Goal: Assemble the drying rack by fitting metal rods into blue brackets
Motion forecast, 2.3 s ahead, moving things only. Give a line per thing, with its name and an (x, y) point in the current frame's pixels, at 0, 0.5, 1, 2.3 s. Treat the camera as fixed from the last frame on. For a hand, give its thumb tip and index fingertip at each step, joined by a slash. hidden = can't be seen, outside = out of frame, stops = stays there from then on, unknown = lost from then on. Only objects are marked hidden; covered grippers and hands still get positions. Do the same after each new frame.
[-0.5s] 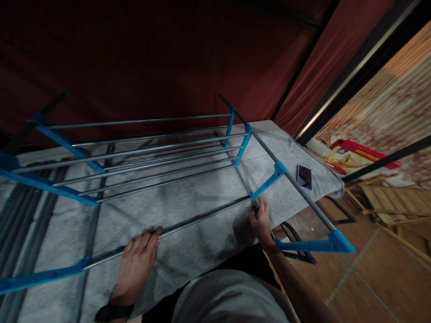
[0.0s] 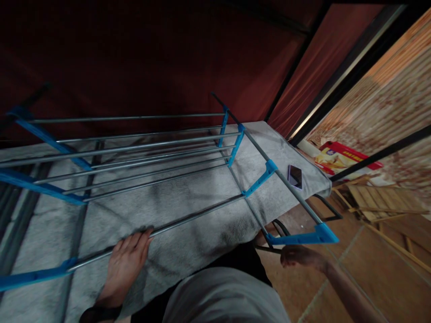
left hand: (149, 242)/(151, 231) (149, 242)/(151, 230) (147, 242)/(151, 232) (248, 199)/(247, 200)
right hand: (282, 235)/(278, 230) (247, 199)/(246, 193) (247, 194)/(243, 193) (247, 212)/(248, 215)

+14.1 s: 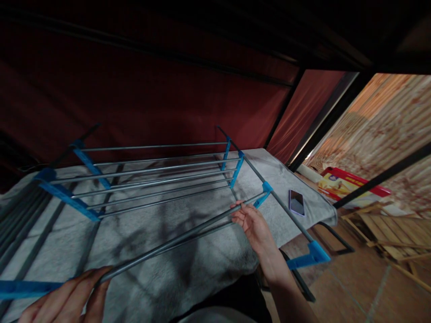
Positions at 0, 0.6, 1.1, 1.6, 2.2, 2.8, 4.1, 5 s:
drying rack frame with blue brackets: (170, 192) (170, 192) (170, 192) (170, 192) (172, 209) stops
metal rod: (172, 243) (164, 227) (191, 222) (189, 219) stops
right hand: (242, 205)/(239, 205) (243, 202)/(240, 202) (227, 231)/(221, 221) (218, 219)/(198, 215) (219, 219)/(197, 215) (219, 219)/(197, 213) (217, 217)/(197, 213) (204, 222)/(198, 215)

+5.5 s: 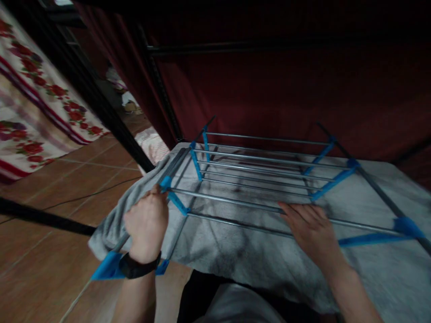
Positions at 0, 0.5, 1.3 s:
drying rack frame with blue brackets: (252, 187) (248, 178) (244, 178)
metal rod: (253, 227) (253, 227) (242, 220)
metal rod: (264, 207) (239, 200) (239, 200)
left hand: (159, 196)/(153, 196) (222, 221)/(224, 213) (231, 222)/(234, 221)
right hand: (283, 216)/(276, 204) (325, 264)/(327, 252) (330, 248)/(331, 235)

